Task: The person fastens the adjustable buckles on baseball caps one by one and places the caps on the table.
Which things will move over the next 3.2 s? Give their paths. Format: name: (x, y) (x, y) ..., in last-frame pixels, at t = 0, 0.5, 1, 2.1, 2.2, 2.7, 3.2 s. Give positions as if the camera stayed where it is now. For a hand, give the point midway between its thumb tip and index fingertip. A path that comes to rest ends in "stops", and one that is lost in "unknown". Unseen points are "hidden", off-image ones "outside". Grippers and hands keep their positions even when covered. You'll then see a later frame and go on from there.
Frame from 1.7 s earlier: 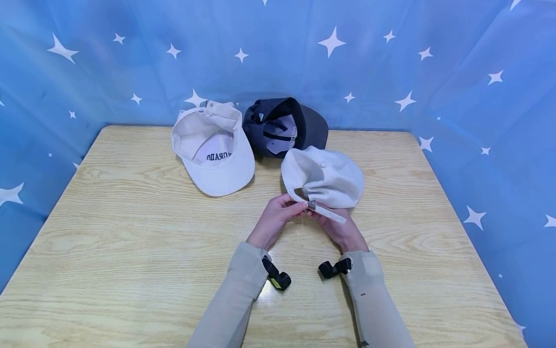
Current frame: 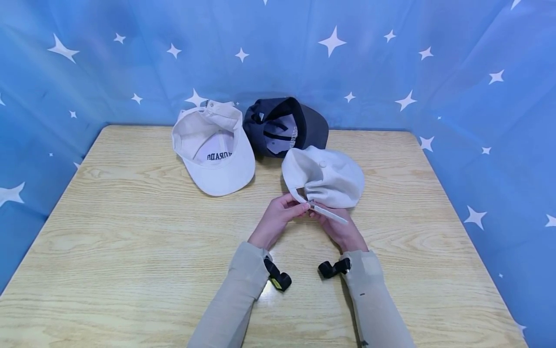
off-white baseball cap: (324, 177) (322, 176) (323, 177) (323, 178) (325, 182) (321, 189) (327, 188)
left hand: (315, 204) (313, 201) (313, 201) (305, 190) (302, 188) (292, 183) (291, 182)
right hand: (320, 203) (319, 201) (315, 203) (316, 206) (318, 210) (337, 208) (369, 190)

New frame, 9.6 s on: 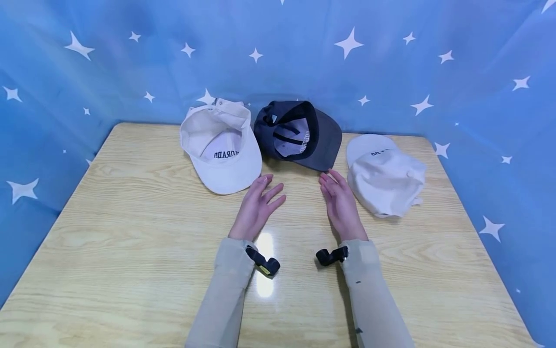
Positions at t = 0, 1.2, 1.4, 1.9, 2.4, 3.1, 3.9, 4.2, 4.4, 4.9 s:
dark navy baseball cap: (297, 133) (300, 135) (311, 134) (304, 144) (298, 156) (296, 147) (303, 164) (298, 166) (296, 166) (292, 162)
left hand: (274, 178) (268, 174) (273, 175) (279, 182) (281, 178) (283, 176) (280, 177) (265, 169) (268, 171) (258, 168)

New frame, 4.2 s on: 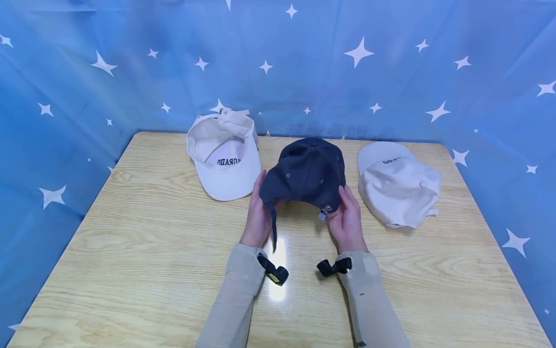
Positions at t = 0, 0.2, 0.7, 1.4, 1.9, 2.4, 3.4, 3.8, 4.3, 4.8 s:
left hand: (274, 177) (277, 179) (267, 176) (303, 194) (305, 196) (312, 216) (306, 207) (300, 202) (302, 202) (306, 205)
right hand: (346, 182) (345, 183) (339, 181) (313, 196) (311, 203) (323, 203) (329, 200) (326, 201) (322, 202) (318, 203)

